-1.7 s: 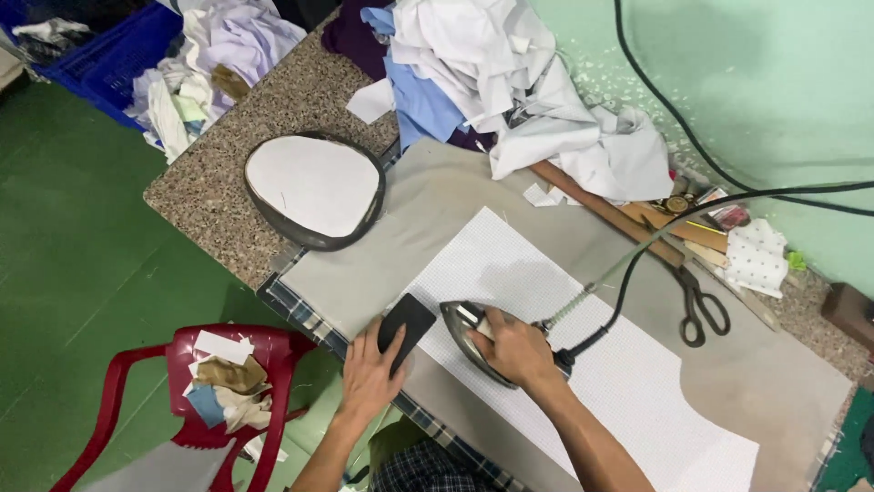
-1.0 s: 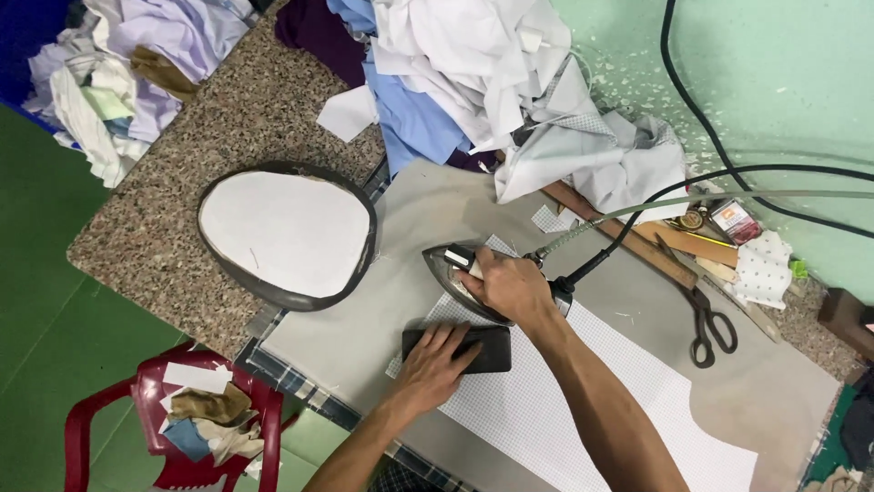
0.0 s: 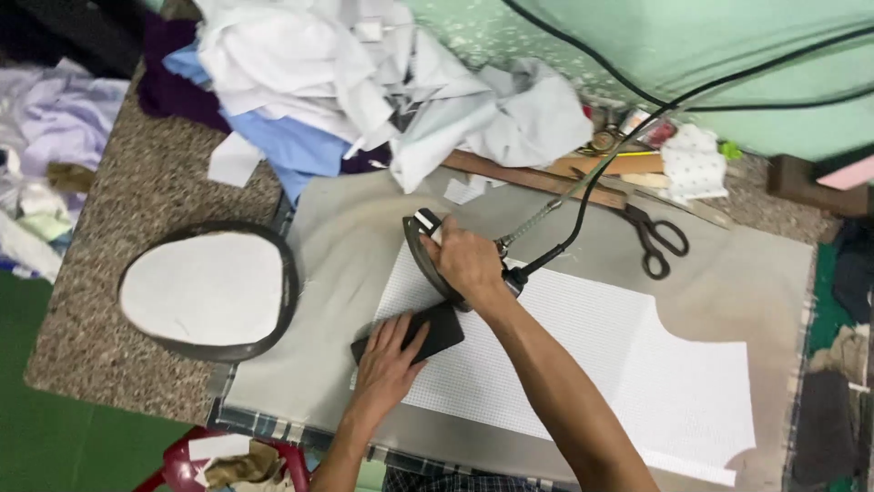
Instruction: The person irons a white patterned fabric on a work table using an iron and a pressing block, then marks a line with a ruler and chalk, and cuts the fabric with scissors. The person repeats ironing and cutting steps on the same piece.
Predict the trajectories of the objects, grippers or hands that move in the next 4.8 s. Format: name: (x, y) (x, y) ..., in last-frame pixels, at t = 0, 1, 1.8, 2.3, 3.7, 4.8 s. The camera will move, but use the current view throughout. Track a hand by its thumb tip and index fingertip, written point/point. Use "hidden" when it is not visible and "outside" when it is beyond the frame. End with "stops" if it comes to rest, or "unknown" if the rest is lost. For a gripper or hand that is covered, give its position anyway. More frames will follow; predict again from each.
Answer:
steam iron: (442, 260) (790, 413) (815, 417) (739, 401) outside (856, 464)
black pressing block: (408, 338) (631, 352) (695, 399) (428, 357) (562, 425) (723, 482)
left hand: (427, 357)/(427, 324) (632, 376)/(656, 348) (694, 422)/(717, 395) (445, 376)/(445, 337) (566, 443)/(588, 409) outside/(755, 471)
right hand: (421, 237)/(450, 233) (811, 384)/(812, 399) (812, 417)/(854, 394) (743, 405)/(749, 374) outside/(706, 489) (865, 467)/(855, 423)

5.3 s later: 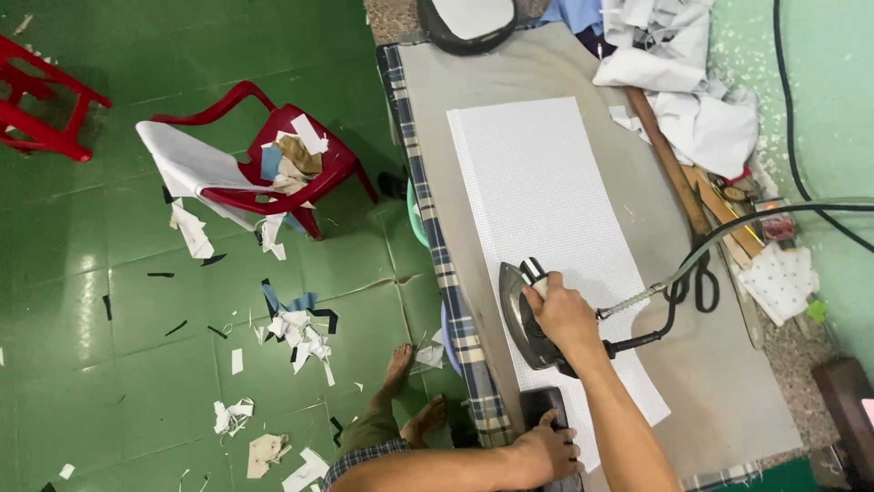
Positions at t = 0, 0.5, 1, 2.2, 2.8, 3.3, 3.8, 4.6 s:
steam iron: (533, 317) (511, 295) (510, 290) (480, 176) (479, 174) (480, 185) (471, 161) (459, 117)
black pressing block: (552, 437) (544, 419) (522, 395) hidden hidden hidden hidden (496, 240)
left hand: (566, 467)/(577, 472) (553, 472)/(565, 460) (397, 453)/(448, 434) (441, 122)/(450, 100) (439, 123)/(439, 100) unknown
right hand: (526, 287)/(549, 292) (502, 266)/(527, 272) (506, 293)/(527, 264) (475, 163)/(500, 172) (474, 156)/(497, 164) (471, 161)/(494, 166) (465, 136)/(486, 151) (454, 92)/(478, 106)

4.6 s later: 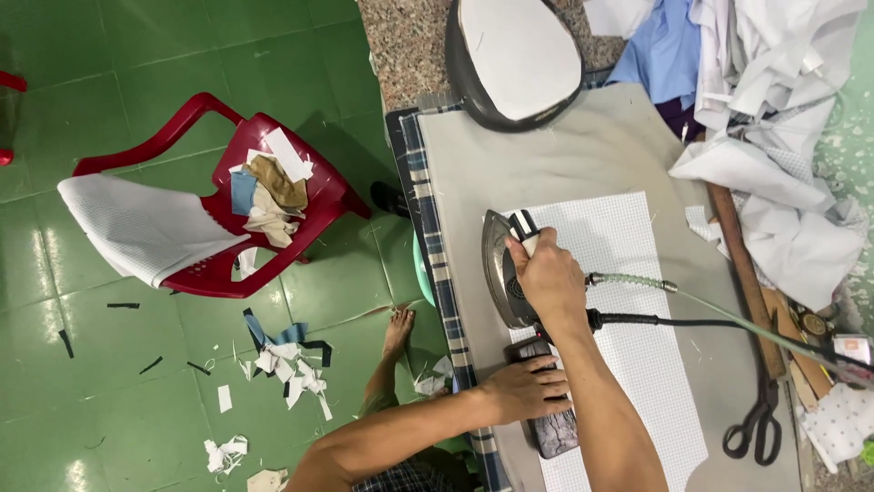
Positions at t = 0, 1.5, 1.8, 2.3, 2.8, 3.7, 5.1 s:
steam iron: (515, 269) (498, 231) (497, 227) (495, 223) (492, 218) (621, 309) outside
black pressing block: (545, 396) (535, 360) (535, 357) (534, 355) (532, 353) (569, 227) outside
left hand: (531, 407)/(572, 404) (539, 366)/(567, 366) (535, 362)/(568, 366) (527, 358)/(569, 365) (528, 357)/(569, 363) (542, 260)/(571, 228) outside
right hand: (511, 237)/(539, 249) (489, 191)/(519, 197) (484, 193)/(519, 191) (486, 187)/(517, 187) (483, 180)/(514, 181) (662, 282)/(677, 301) outside

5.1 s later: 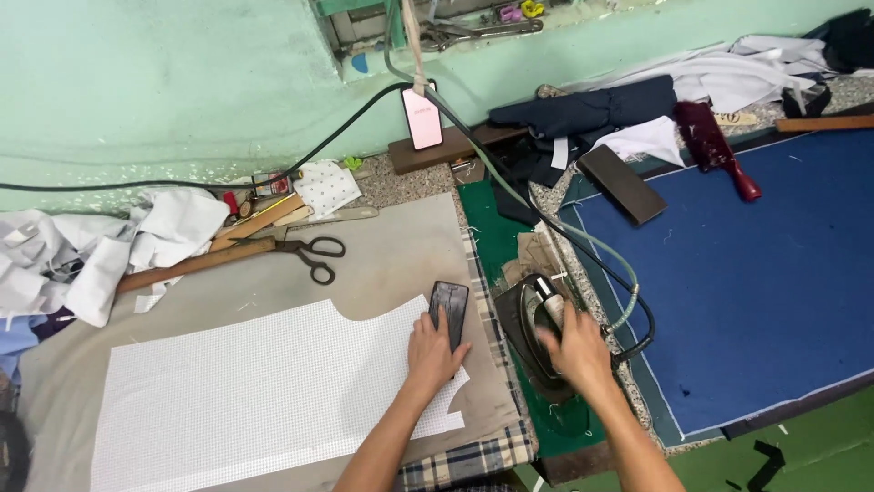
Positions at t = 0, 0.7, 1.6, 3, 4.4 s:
steam iron: (542, 332) (556, 312) stops
black pressing block: (447, 320) (438, 306) (421, 255) stops
white checked fabric panel: (280, 396) (280, 396) (280, 396) (273, 390) (332, 378)
large black scissors: (300, 250) (300, 250) (300, 250) (266, 412) (338, 447)
left hand: (469, 344)/(440, 309) (309, 394)/(276, 370) (201, 433)/(160, 421) outside (268, 477)/(237, 441)
right hand: (539, 337)/(567, 309) (421, 339)/(441, 305) (395, 273)/(386, 238) (258, 457)/(270, 440) outside/(337, 481)

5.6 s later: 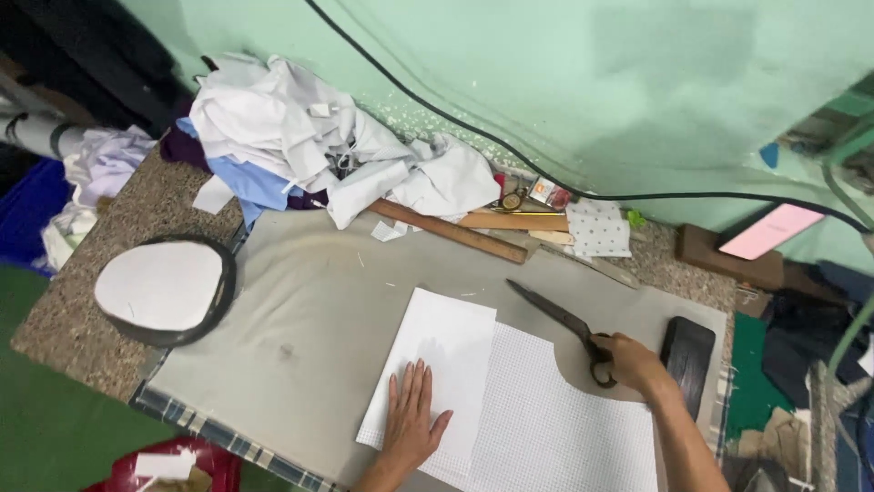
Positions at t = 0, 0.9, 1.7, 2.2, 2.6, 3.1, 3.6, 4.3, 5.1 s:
large black scissors: (580, 332) (587, 331) (587, 331) (587, 331) (587, 331) (586, 306) (609, 305) stops
long wooden ruler: (448, 231) (506, 327) (454, 355) (419, 364) (437, 392) (422, 434) (407, 478) (471, 412) (475, 402)
blue tailor's chalk: (769, 154) (769, 154) (769, 154) (777, 158) (721, 294) (562, 316) (552, 479) (532, 478) (529, 443)
left hand: (451, 407)/(430, 365) (488, 394)/(484, 369) (463, 362)/(468, 360) (436, 383)/(443, 386) (438, 408)/(448, 410) (423, 452)/(431, 452) (413, 470)/(406, 479) (468, 399)/(464, 401) (472, 391)/(465, 402)
right hand: (613, 357)/(589, 335) (555, 428)/(566, 414) (734, 266)/(757, 252) (765, 174)/(785, 168) (718, 292)/(713, 297) (560, 317)/(563, 306) (550, 477)/(562, 461) (525, 478)/(528, 469) (526, 449)/(532, 439)

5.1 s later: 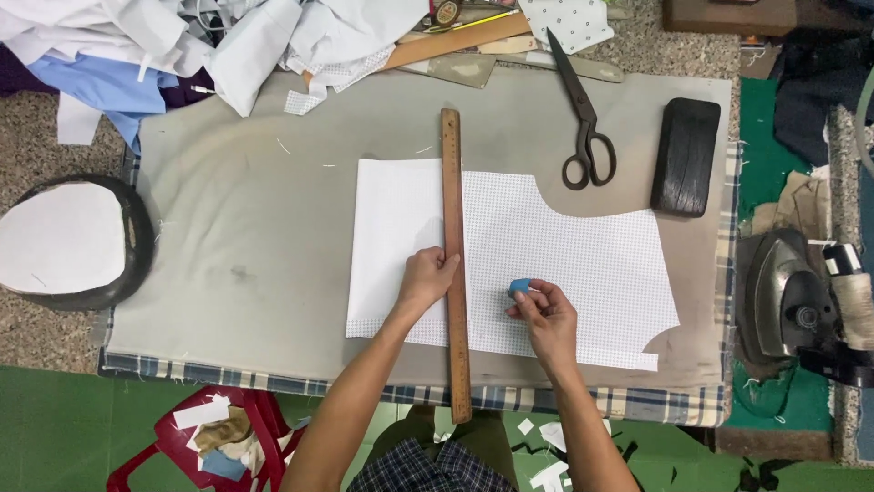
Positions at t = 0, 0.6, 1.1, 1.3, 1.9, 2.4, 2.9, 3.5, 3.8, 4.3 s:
blue tailor's chalk: (520, 287) (511, 282) (511, 277) (511, 278) (497, 267) (473, 181) (457, 146) stops
right hand: (519, 295)/(524, 284) (509, 293)/(511, 284) (509, 289)/(512, 280) (509, 289)/(515, 278) (497, 282)/(510, 260) (476, 201)/(485, 177) (463, 166)/(468, 142) (467, 165)/(474, 140) (470, 165)/(477, 141) (462, 164)/(468, 140)

